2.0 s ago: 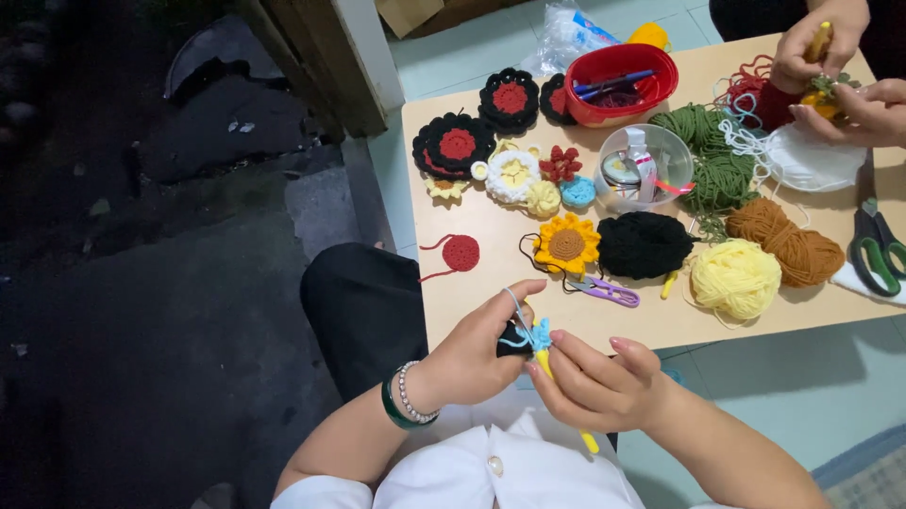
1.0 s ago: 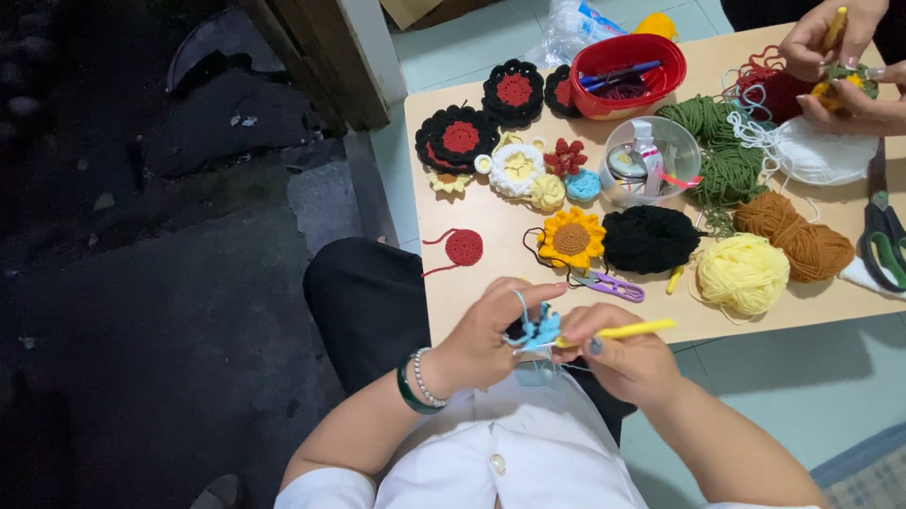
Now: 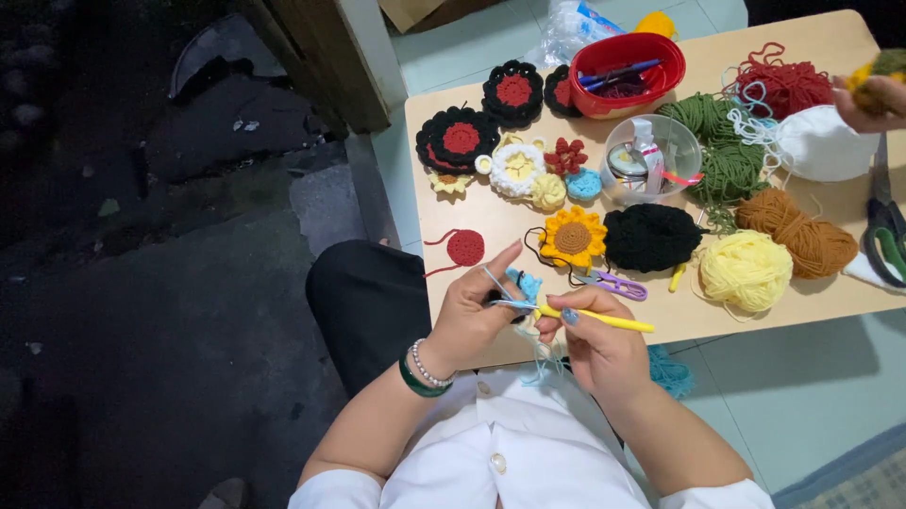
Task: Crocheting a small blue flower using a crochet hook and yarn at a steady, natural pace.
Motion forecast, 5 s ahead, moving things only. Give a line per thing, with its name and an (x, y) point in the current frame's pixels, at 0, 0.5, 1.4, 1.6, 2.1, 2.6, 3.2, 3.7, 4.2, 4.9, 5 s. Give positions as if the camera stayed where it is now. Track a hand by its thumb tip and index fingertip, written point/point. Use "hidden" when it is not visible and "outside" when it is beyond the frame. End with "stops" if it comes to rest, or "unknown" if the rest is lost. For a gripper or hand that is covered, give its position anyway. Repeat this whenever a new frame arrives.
yellow-handled crochet hook: (578, 315) (552, 306) (607, 347) (609, 359) (622, 372) (565, 339) (560, 323) (555, 335) (556, 328) (566, 322) (571, 325)
blue and black crochet flower: (520, 291) (505, 278) (515, 342) (514, 357) (513, 366) (525, 336) (529, 344) (529, 344) (534, 345) (538, 339) (538, 338)
left hand: (526, 309)/(520, 248) (508, 292)/(485, 254) (526, 349)/(530, 270) (521, 360)/(541, 290) (519, 365)/(555, 309) (529, 332)/(534, 269) (538, 340)/(544, 281) (544, 337)/(549, 281) (538, 333)/(547, 280) (531, 323)/(544, 278) (530, 322)/(541, 276)
right hand: (565, 314)/(554, 301) (550, 303)/(538, 294) (592, 350)/(567, 343) (592, 365)/(569, 361) (606, 377)/(580, 368) (566, 326)/(552, 321) (561, 329)/(544, 324) (554, 338)/(545, 329) (558, 329)/(551, 322) (569, 329)/(558, 317) (573, 331)/(564, 321)

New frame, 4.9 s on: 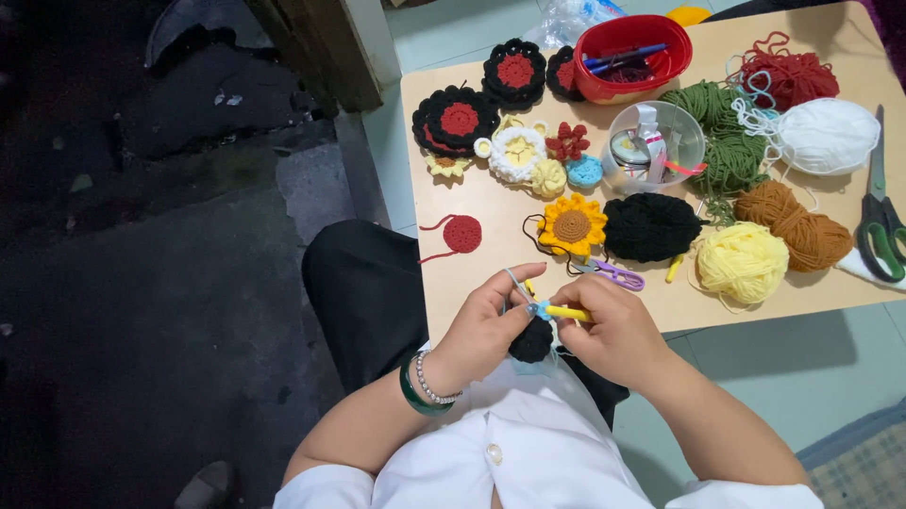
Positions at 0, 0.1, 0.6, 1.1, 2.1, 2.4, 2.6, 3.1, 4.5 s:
yellow-handled crochet hook: (562, 311) (567, 315) (561, 311) (556, 318) (541, 321) (556, 309) (688, 307) (618, 340) (584, 314)
blue and black crochet flower: (534, 328) (534, 328) (537, 328) (534, 332) (523, 319) (525, 325) (521, 317) (514, 306) (518, 295)
left hand: (528, 312)/(542, 267) (527, 311)/(539, 265) (532, 315)/(545, 269) (531, 321)/(543, 267) (535, 332)/(527, 248) (527, 321)/(522, 249) (520, 317)/(512, 247) (522, 304)/(511, 246) (528, 305)/(486, 263)
right hand: (565, 319)/(554, 307) (569, 321)/(560, 310) (559, 318)/(550, 308) (564, 319)/(554, 314) (557, 318)/(553, 310) (559, 309)/(552, 295) (701, 295)/(637, 270) (608, 331)/(589, 322) (599, 305)/(573, 300)

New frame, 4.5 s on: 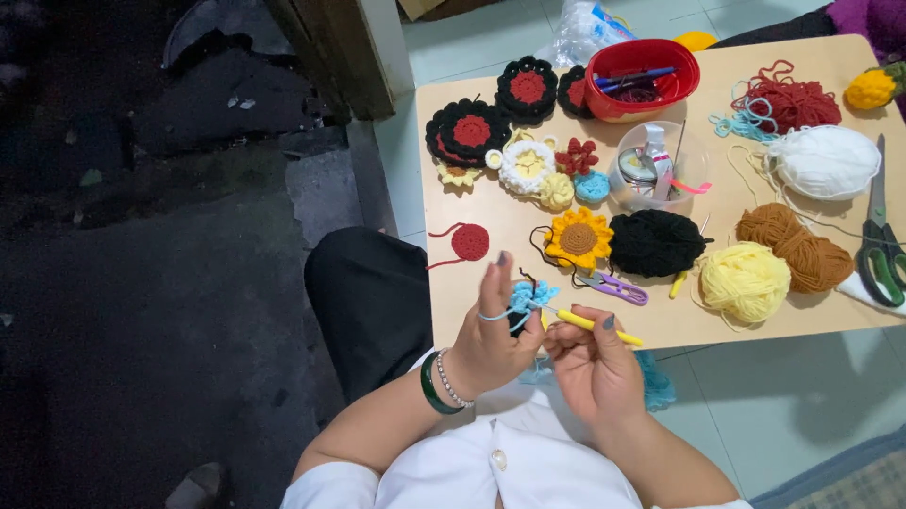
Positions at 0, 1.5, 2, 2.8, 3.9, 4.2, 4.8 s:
yellow-handled crochet hook: (589, 325) (624, 393) (630, 373) (601, 327) (645, 368) (599, 336) (613, 333)
blue and black crochet flower: (527, 303) (515, 372) (525, 357) (530, 311) (523, 361) (531, 335) (535, 328)
left hand: (535, 313)/(497, 270) (523, 369)/(568, 303) (527, 363)/(568, 300) (539, 321)/(522, 256) (529, 360)/(565, 315) (541, 345)/(561, 279) (545, 335)/(538, 255)
right hand: (605, 317)/(579, 311) (622, 400)/(594, 388) (634, 381)/(608, 376) (612, 323)/(596, 316) (651, 377)/(627, 371) (613, 329)/(594, 330) (625, 335)/(607, 325)

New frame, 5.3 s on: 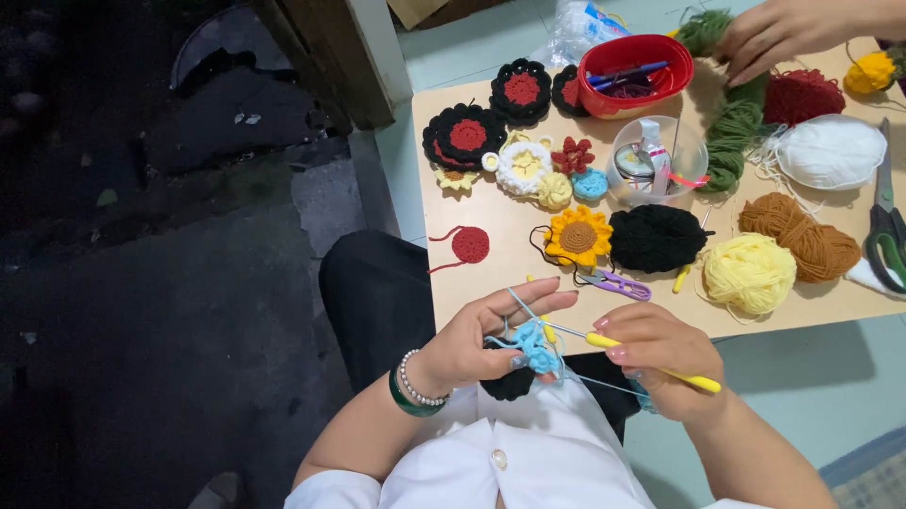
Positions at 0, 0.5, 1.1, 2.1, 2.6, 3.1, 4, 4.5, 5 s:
yellow-handled crochet hook: (630, 355) (644, 380) (607, 354) (595, 294) (637, 290) (634, 293) (574, 366) (627, 362) (600, 322)
blue and black crochet flower: (522, 358) (515, 372) (535, 351) (535, 315) (539, 335) (534, 329) (525, 319) (525, 310) (529, 313)
left hand: (528, 360)/(559, 288) (512, 373)/(569, 317) (542, 361)/(567, 290) (544, 325)/(514, 249) (541, 348)/(547, 267) (532, 338)/(543, 263) (526, 337)/(548, 259) (524, 314)/(551, 273) (531, 325)/(545, 266)
right hand: (638, 366)/(610, 359) (650, 396)/(614, 382) (608, 352)/(591, 357) (610, 289)/(603, 288) (631, 297)/(615, 306) (625, 294)/(608, 300) (555, 350)/(549, 358) (619, 368)/(597, 363) (605, 319)/(571, 306)

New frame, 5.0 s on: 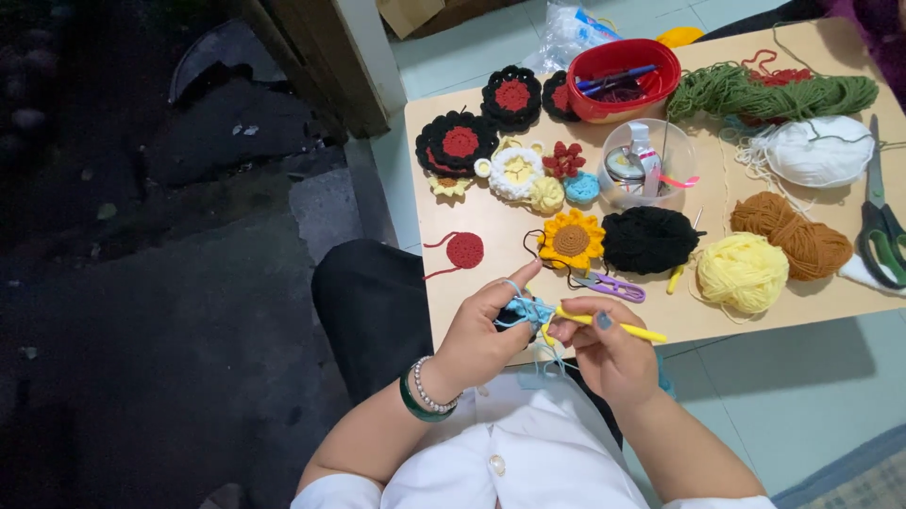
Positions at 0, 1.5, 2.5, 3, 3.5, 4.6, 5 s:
yellow-handled crochet hook: (595, 321) (637, 312) (589, 379) (572, 369) (609, 378) (568, 340) (601, 301)
blue and black crochet flower: (524, 314) (533, 352) (528, 336) (523, 329) (524, 318) (521, 313) (528, 342)
left hand: (526, 326)/(538, 267) (533, 367)/(573, 299) (531, 343)/(537, 326) (529, 341)/(529, 328) (517, 324)/(550, 285) (536, 318)/(492, 252) (536, 347)/(549, 261)
right hand: (599, 318)/(566, 306) (636, 313)/(612, 331) (573, 378)/(554, 358) (548, 358)/(551, 361) (607, 391)/(572, 374) (559, 337)/(546, 327) (612, 291)/(597, 296)

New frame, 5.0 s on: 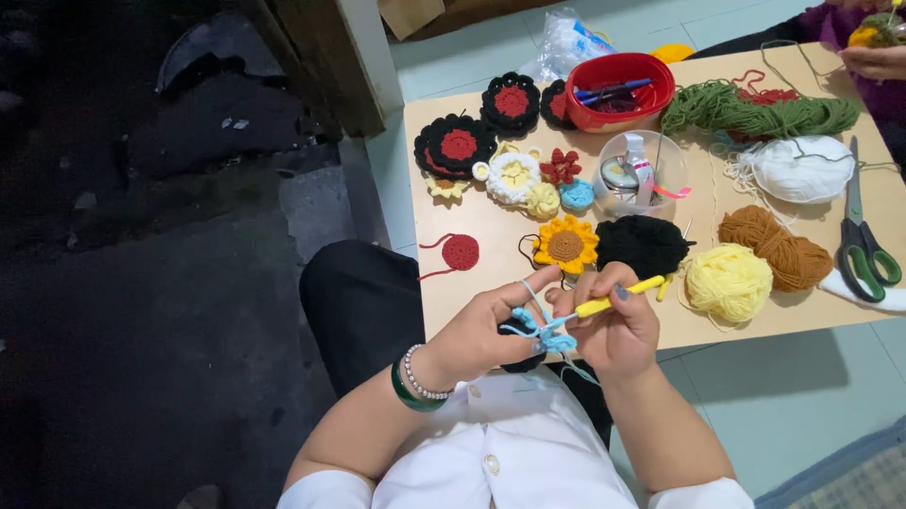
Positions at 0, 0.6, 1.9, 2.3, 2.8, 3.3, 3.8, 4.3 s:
yellow-handled crochet hook: (606, 301) (633, 302) (567, 380) (564, 368) (584, 377) (609, 347) (584, 319) (579, 327)
blue and black crochet flower: (534, 339) (538, 341) (527, 326) (528, 333) (525, 313) stops
left hand: (542, 345)/(556, 260) (536, 348)/(563, 282) (537, 336)/(537, 259) (542, 346)/(559, 291) (516, 320)/(557, 278) (518, 323)/(557, 296) (536, 300)/(542, 261) (536, 316)/(537, 257)
right hand: (617, 291)/(603, 296) (631, 297)/(610, 311) (561, 375)/(545, 355) (547, 356)/(548, 360) (572, 367)/(561, 365) (610, 350)/(590, 341) (596, 318)/(570, 301) (584, 323)/(556, 319)

